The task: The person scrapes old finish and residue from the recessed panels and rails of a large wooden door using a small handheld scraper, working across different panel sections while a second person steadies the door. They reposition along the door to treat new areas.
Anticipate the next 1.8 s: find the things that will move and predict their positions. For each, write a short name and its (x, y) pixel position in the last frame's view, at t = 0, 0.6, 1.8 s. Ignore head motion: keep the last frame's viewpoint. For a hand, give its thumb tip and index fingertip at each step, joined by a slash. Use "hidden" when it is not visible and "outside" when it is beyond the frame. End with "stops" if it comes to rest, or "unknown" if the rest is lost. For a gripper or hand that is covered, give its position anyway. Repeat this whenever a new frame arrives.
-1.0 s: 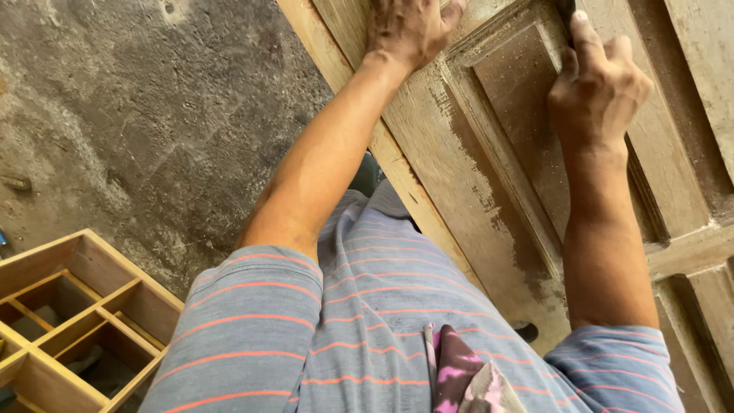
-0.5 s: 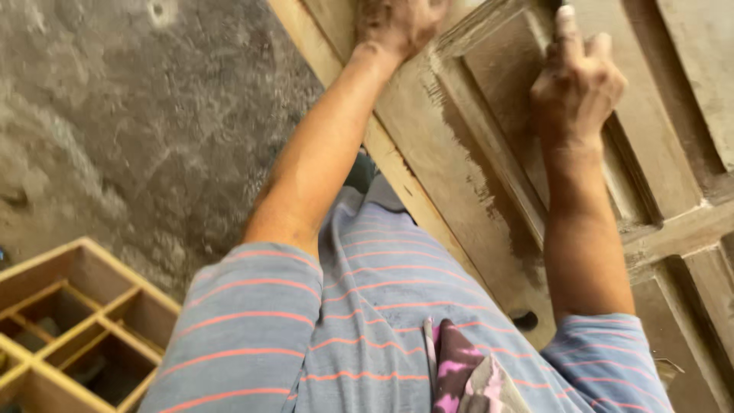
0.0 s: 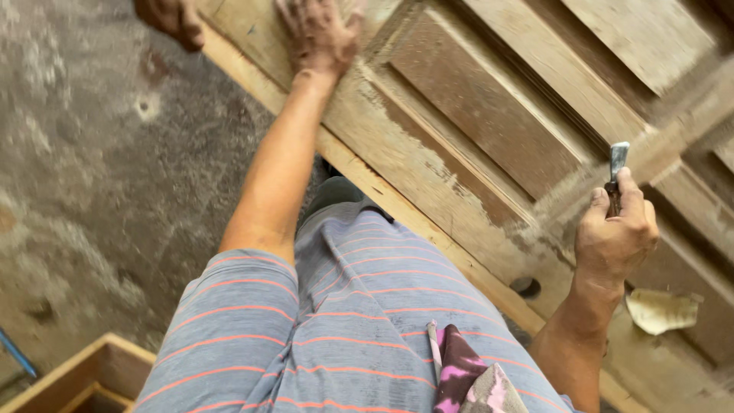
small metal scraper with a dark handle: (616, 181) (564, 296) (431, 248)
right hand: (597, 199)/(620, 176) (534, 291)/(575, 286) (423, 264)/(440, 243)

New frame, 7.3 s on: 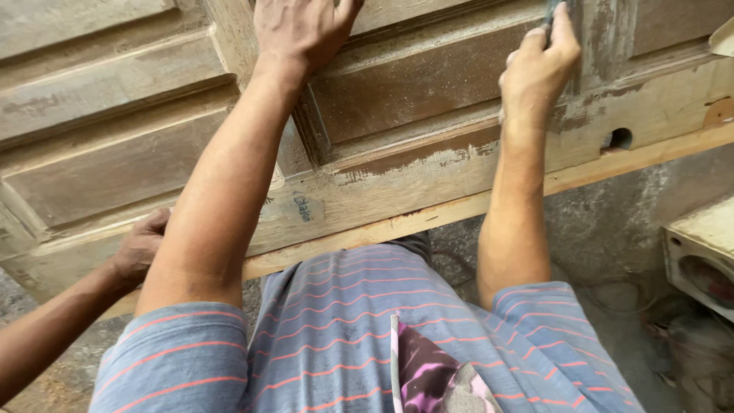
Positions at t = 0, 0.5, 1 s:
small metal scraper with a dark handle: (550, 18) (524, 54) (612, 8)
right hand: (536, 33)/(555, 4) (514, 78)/(527, 57) outside

